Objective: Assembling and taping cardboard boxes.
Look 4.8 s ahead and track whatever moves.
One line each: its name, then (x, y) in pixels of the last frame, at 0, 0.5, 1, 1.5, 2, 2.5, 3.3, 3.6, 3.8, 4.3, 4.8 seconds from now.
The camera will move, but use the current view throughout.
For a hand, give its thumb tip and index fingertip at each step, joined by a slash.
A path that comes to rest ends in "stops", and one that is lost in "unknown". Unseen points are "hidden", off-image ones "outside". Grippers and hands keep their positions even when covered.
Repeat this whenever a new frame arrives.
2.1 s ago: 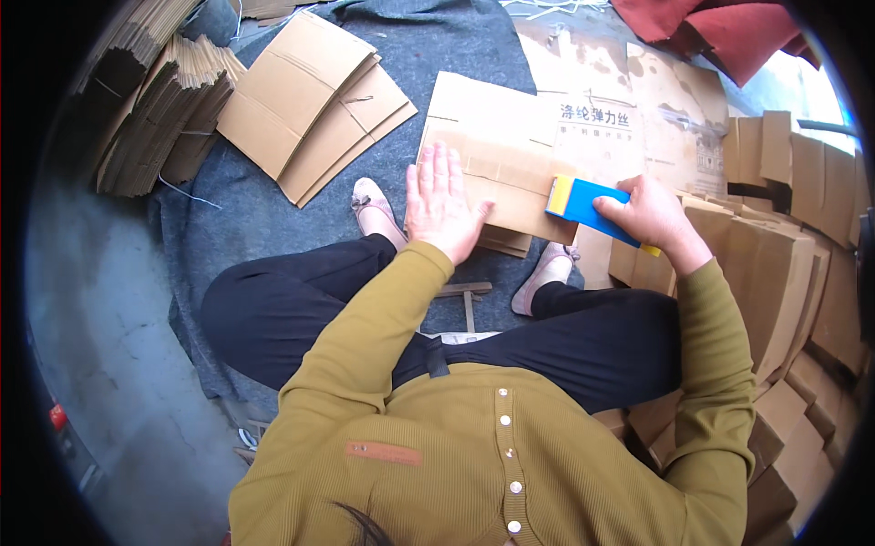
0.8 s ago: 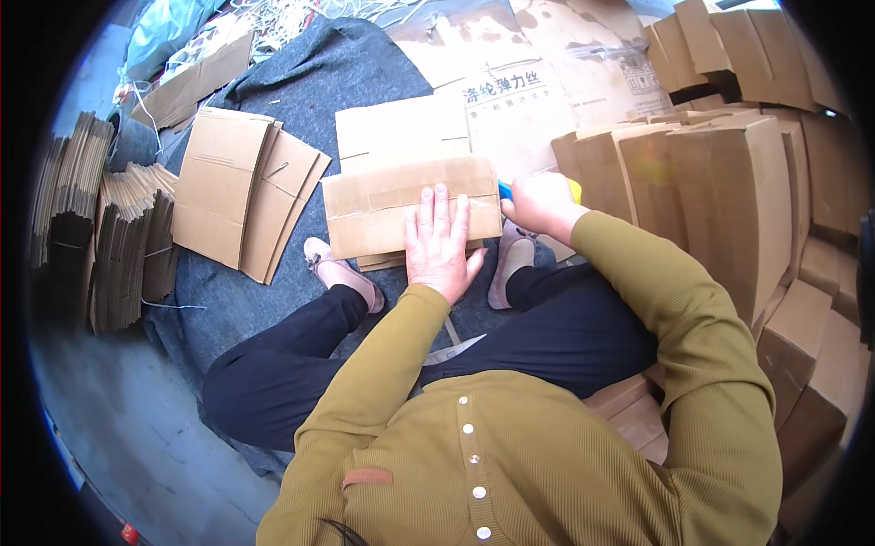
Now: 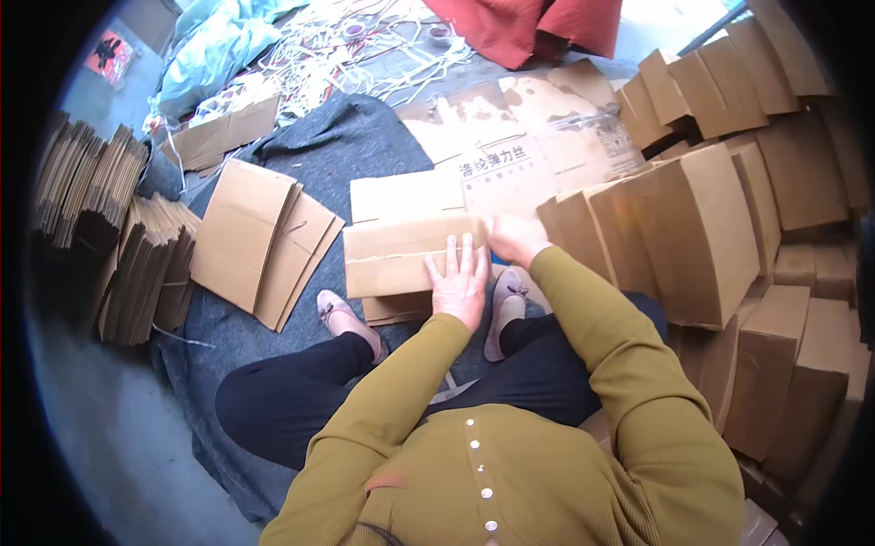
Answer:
blue tape dispenser with yellow tape roll: (542, 256) (517, 246) (601, 201) (753, 380) (644, 224) (542, 192) (487, 195) (485, 196) (456, 240) (461, 270) (476, 232)
brown cardboard box: (414, 255) (403, 257) (367, 152) (773, 202) stops
brown cardboard box: (406, 199) (406, 199) (406, 199) (406, 199) (406, 199) (406, 199) (419, 235) (422, 233) (400, 233) (415, 249) (412, 247)
left hand: (477, 280)/(481, 247) (367, 258)/(339, 246) (257, 231)/(257, 205) (726, 192)/(728, 159) (412, 248)/(406, 242) (378, 289)/(351, 288) (403, 288)/(363, 265) (406, 283)/(382, 259) (408, 311)/(377, 277) (419, 273)/(408, 266) (372, 327)/(365, 283)
right hand: (484, 223)/(491, 227) (462, 232)/(481, 241) (533, 206)/(555, 156) (758, 416)/(775, 399) (722, 228)/(679, 194) (599, 168)/(569, 161) (526, 162)/(513, 140) (503, 172)/(487, 165) (434, 230)/(451, 226) (417, 260)/(437, 251) (445, 209)/(450, 204)

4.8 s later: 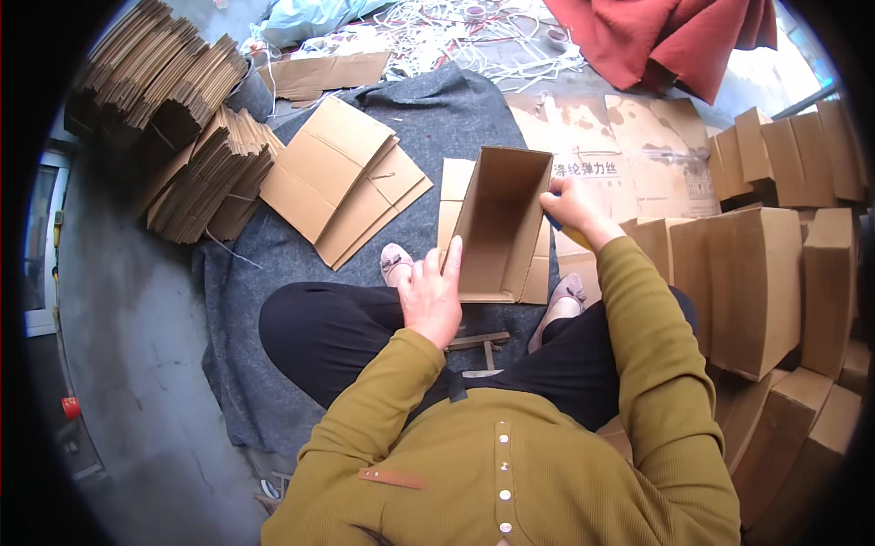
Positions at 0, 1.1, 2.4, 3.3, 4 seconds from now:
blue tape dispenser with yellow tape roll: (567, 228) (551, 235) (581, 225) (550, 214) (635, 161)
brown cardboard box: (500, 225) (496, 223) (496, 216) (479, 211) (489, 217)
left hand: (445, 285)/(455, 240) (487, 204)/(501, 182) (510, 234)/(489, 193) (481, 293)/(473, 240) (474, 253)/(481, 243)
right hand: (546, 197)/(550, 195) (529, 202)/(538, 201) (500, 205)/(537, 195) (493, 204)/(512, 202) (649, 156)/(649, 142)

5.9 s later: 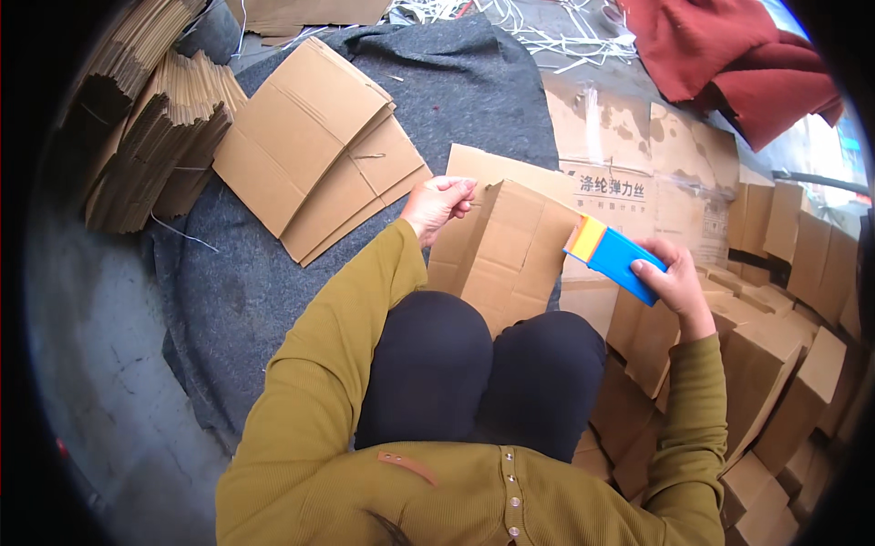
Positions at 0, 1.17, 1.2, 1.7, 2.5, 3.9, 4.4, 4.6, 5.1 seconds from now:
blue tape dispenser with yellow tape roll: (614, 259) (618, 268) (625, 272) (626, 270) (584, 254) (598, 367) (557, 356) (555, 352) (554, 340)
left hand: (472, 182)/(476, 188) (549, 201)/(534, 203) (547, 199)/(533, 203) (542, 194)/(525, 201) (479, 139)/(464, 131) (474, 300)/(476, 306) (434, 283)/(437, 289) (434, 291)/(436, 292) (455, 284)/(449, 283)
right hand: (633, 264)/(630, 246) (638, 272)/(635, 265) (643, 275)/(641, 271) (634, 267)/(638, 265) (557, 245)/(569, 242) (614, 369)/(606, 359) (574, 359)/(574, 356) (571, 355)/(571, 351) (565, 343)/(573, 338)

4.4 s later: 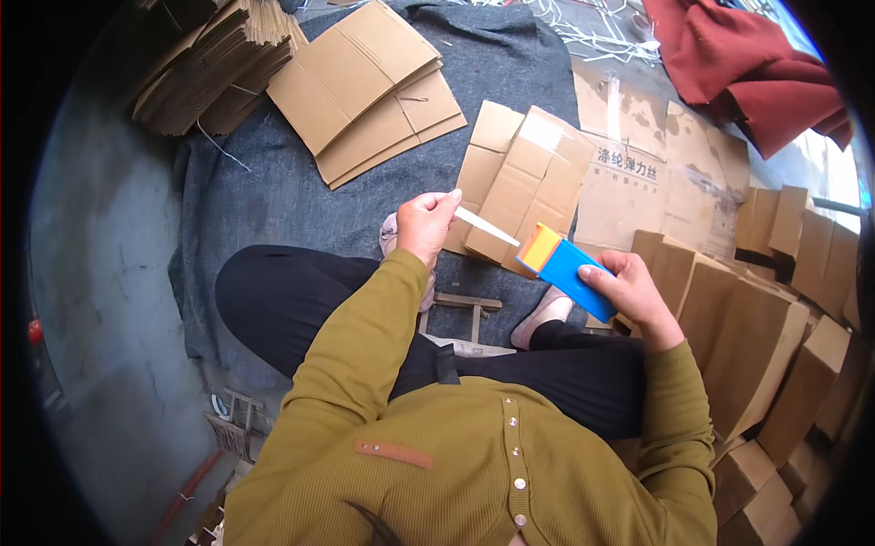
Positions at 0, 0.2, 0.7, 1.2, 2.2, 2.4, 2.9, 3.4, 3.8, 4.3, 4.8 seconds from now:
blue tape dispenser with yellow tape roll: (567, 272) (565, 271) (564, 267) (564, 264) (603, 309) (609, 308) (615, 315) (564, 281) (589, 270) stops
left hand: (459, 193)/(460, 203) (457, 202)/(458, 209) (475, 214)/(469, 217) (506, 271)/(509, 264) (500, 263)/(498, 264) (496, 263)/(495, 264) (496, 264)/(501, 262) (495, 260)/(497, 261) (492, 263)/(499, 260) (485, 251)/(486, 244) (483, 255)/(502, 214)
right hand: (584, 270)/(583, 278) (581, 270)/(581, 275) (575, 266)/(582, 271) (574, 260)/(581, 265) (618, 311)/(618, 320) (623, 311)/(623, 319) (628, 314)/(633, 322) (564, 267)/(581, 271) (552, 259)/(564, 208) stops

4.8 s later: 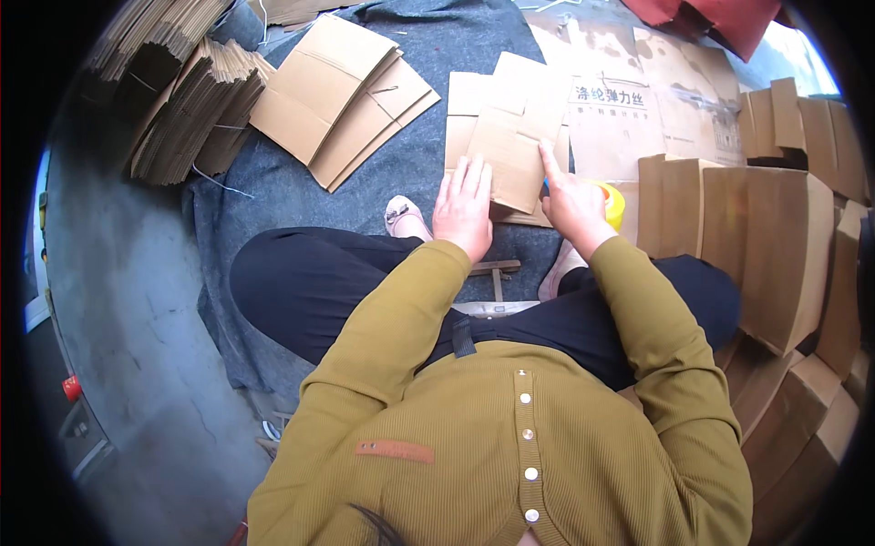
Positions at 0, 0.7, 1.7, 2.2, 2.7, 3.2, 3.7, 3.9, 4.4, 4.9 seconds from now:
blue tape dispenser with yellow tape roll: (593, 203) (592, 202) (635, 137) (608, 185) (563, 197) (534, 151) (506, 130) (495, 129) (491, 129) (491, 135)
brown cardboard box: (517, 134) (517, 134) (494, 154) (480, 143) (480, 143) (480, 143) (480, 143) (480, 143) (480, 143) (493, 157)
left hand: (481, 210)/(487, 164) (502, 192)/(487, 148) (536, 174)/(545, 182) (522, 130)/(553, 142) (514, 155)/(518, 160) (444, 85)/(444, 91) (430, 71)/(433, 78) (422, 76)/(424, 84) (434, 84)/(435, 92) (450, 105)/(454, 111)
right hand: (552, 197)/(547, 142) (552, 198)/(545, 144) (660, 135)/(653, 120) (633, 180)/(622, 165) (585, 200)/(574, 200) (551, 141)/(559, 163) (512, 108)/(535, 136) (496, 103)/(528, 133) (484, 97)/(527, 124) (481, 104)/(524, 128)

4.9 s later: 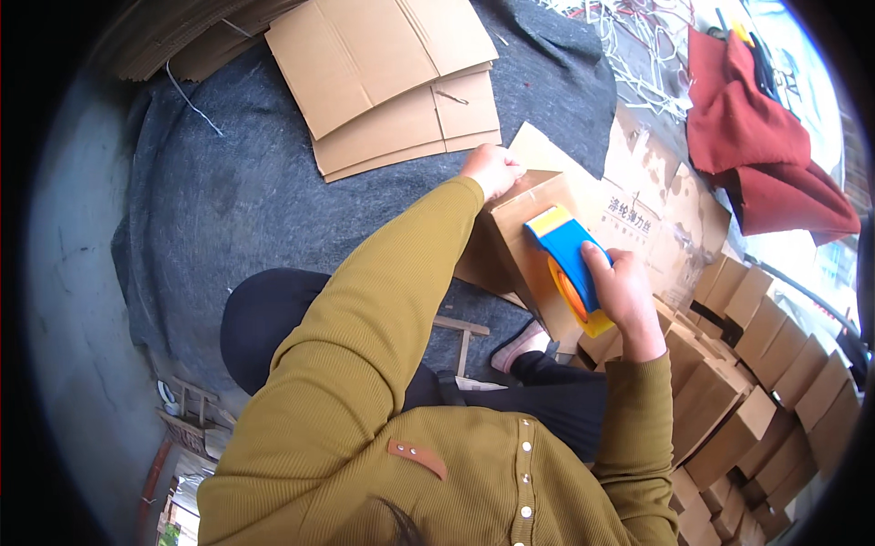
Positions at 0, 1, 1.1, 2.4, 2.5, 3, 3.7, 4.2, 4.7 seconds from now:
blue tape dispenser with yellow tape roll: (570, 266) (570, 265) (576, 264) (586, 327) (584, 327) (590, 341) (594, 375) (577, 344) (560, 331)
brown cardboard box: (536, 253) (543, 257) (544, 260) (552, 255) (545, 251) (553, 255) (556, 256) (553, 257) (556, 249)
left hand: (522, 171)/(519, 176) (539, 172)/(526, 182) (559, 188)/(530, 191) (554, 244)/(556, 200) (549, 286)/(562, 250) (550, 333)/(566, 271) (546, 326)/(573, 291) (546, 328)/(575, 293) (546, 326)/(572, 313)
right hand: (587, 242)/(597, 274) (586, 239)/(597, 265) (587, 235)/(598, 260) (603, 317)/(600, 328) (602, 316)/(599, 327) (609, 343)/(600, 339) (609, 378)/(601, 377) (590, 343)/(587, 349) (533, 310)/(537, 300)

